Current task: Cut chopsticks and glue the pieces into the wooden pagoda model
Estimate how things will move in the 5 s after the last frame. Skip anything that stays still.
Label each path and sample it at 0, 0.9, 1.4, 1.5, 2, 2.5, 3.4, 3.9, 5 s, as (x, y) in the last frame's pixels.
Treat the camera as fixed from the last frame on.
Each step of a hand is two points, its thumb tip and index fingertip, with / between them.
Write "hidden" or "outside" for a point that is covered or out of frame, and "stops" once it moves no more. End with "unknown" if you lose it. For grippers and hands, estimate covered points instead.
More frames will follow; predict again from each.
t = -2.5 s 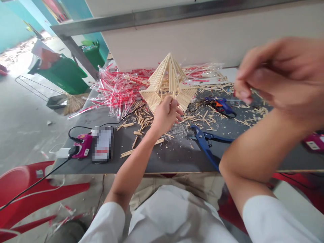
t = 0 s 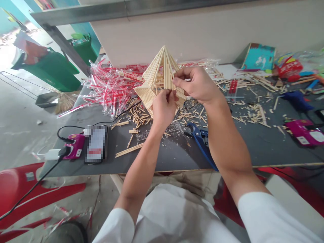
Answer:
wooden chopstick piece: (173, 90) (173, 95) (173, 96) (174, 96) (173, 97) (170, 101) (173, 122) stops
left hand: (173, 92)/(175, 96) (175, 91)/(179, 92) (174, 90)/(177, 91) (174, 90)/(177, 91) (173, 90)/(177, 92) (173, 92)/(175, 95) (171, 125)/(173, 130) (170, 126)/(173, 132) (167, 126)/(171, 126)
right hand: (169, 81)/(173, 82) (167, 80)/(173, 81) (169, 80)/(172, 82) (169, 79)/(172, 82) (170, 79)/(173, 82) (185, 68)/(185, 75) (172, 127)/(176, 127) (170, 127)/(175, 127) (192, 135)/(194, 127)

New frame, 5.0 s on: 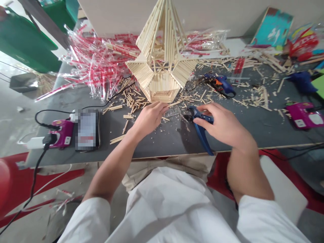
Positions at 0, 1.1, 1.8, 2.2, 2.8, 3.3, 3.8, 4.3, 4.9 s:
blue-handled cutter: (200, 124) (189, 121) (183, 119) (183, 118) stops
right hand: (193, 119)/(195, 110) (189, 123)/(194, 134) (183, 124)/(183, 131) (182, 126)/(178, 125) (181, 127)/(177, 123) (183, 126)/(178, 122) (180, 126)/(177, 120) (177, 126)/(181, 135) (180, 125)/(183, 134)

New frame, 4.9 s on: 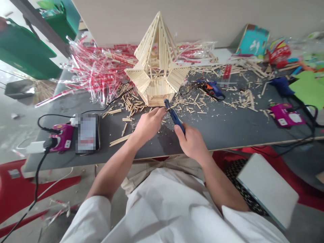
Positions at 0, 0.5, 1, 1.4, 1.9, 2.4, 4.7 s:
blue-handled cutter: (176, 119) (180, 123) (177, 123) (175, 122) (176, 126) (186, 128) (183, 125)
blue hot glue gun with orange trigger: (213, 90) (213, 90) (213, 90) (213, 90) (213, 90) (213, 90) (229, 8)
wooden chopstick piece: (167, 110) (170, 116) (167, 117) (165, 116) (164, 118) hidden (123, 50)
left hand: (162, 115)/(167, 112) (167, 120)/(168, 125) (167, 119)/(167, 125) (163, 118)/(164, 122) (163, 119)/(162, 126) (159, 98)/(159, 91) (136, 63)/(132, 62)
right hand: (176, 125)/(179, 134) (180, 131)/(186, 141) (179, 131)/(183, 140) (176, 129)/(181, 138) (179, 134)/(186, 141) (186, 135)/(195, 125) (221, 34)/(227, 13)

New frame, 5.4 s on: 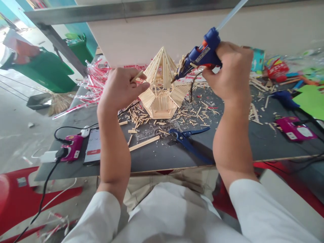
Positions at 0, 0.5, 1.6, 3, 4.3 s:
blue hot glue gun with orange trigger: (204, 54) (205, 54) (206, 56) (227, 104) (227, 104)
wooden chopstick piece: (137, 76) (140, 77) (140, 78) (124, 68) (153, 77)
short wooden chopstick piece: (140, 80) hidden hidden (131, 70) (174, 80)
left hand: (147, 86)/(145, 82) (149, 87)/(147, 83) (150, 88)/(148, 84) (141, 77)/(141, 69) (160, 85)/(160, 83)
right hand: (205, 69)/(200, 47) (206, 69)/(202, 47) (203, 69)/(202, 57) unknown

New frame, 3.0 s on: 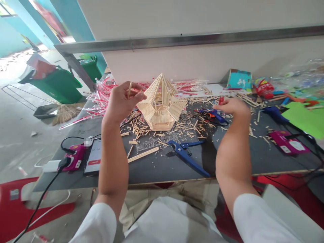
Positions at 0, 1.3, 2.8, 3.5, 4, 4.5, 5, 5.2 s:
wooden chopstick piece: (130, 90) (153, 96) (154, 99) (154, 100) (158, 100) stops
short wooden chopstick piece: (136, 90) (171, 99) (169, 99) stops
left hand: (143, 96)/(144, 90) (159, 102)/(159, 101) (159, 106)/(159, 105) (159, 106)/(158, 106) (162, 106)/(161, 103) (162, 105)/(160, 103) (162, 104)/(161, 100) (162, 104)/(162, 100)

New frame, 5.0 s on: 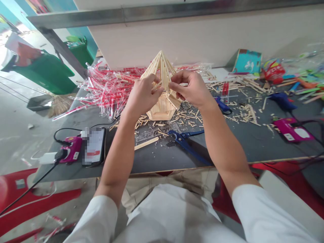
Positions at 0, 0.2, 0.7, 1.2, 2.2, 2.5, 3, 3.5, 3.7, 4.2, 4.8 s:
wooden chopstick piece: (157, 84) (157, 84) (158, 84) (158, 82) (132, 73) (132, 69) (151, 79) (172, 97) (172, 93) stops
left hand: (161, 90)/(160, 85) (162, 89)/(161, 85) (162, 88)/(162, 86) (162, 87)/(160, 88) (141, 78)/(140, 81) (135, 67)/(139, 80) (154, 83)/(158, 83) (178, 96)/(178, 103) (178, 93)/(176, 100) (174, 93)/(175, 101) (174, 94)/(175, 102)
right hand: (166, 85)/(171, 83) (166, 85)/(171, 83) (166, 81)/(169, 82) (165, 83)/(171, 83) (168, 85)/(173, 83) (183, 73)/(186, 74) (181, 76)/(182, 76) (176, 83)/(178, 82) (173, 86)/(175, 85) (170, 88)/(176, 86) (169, 90)/(179, 84)

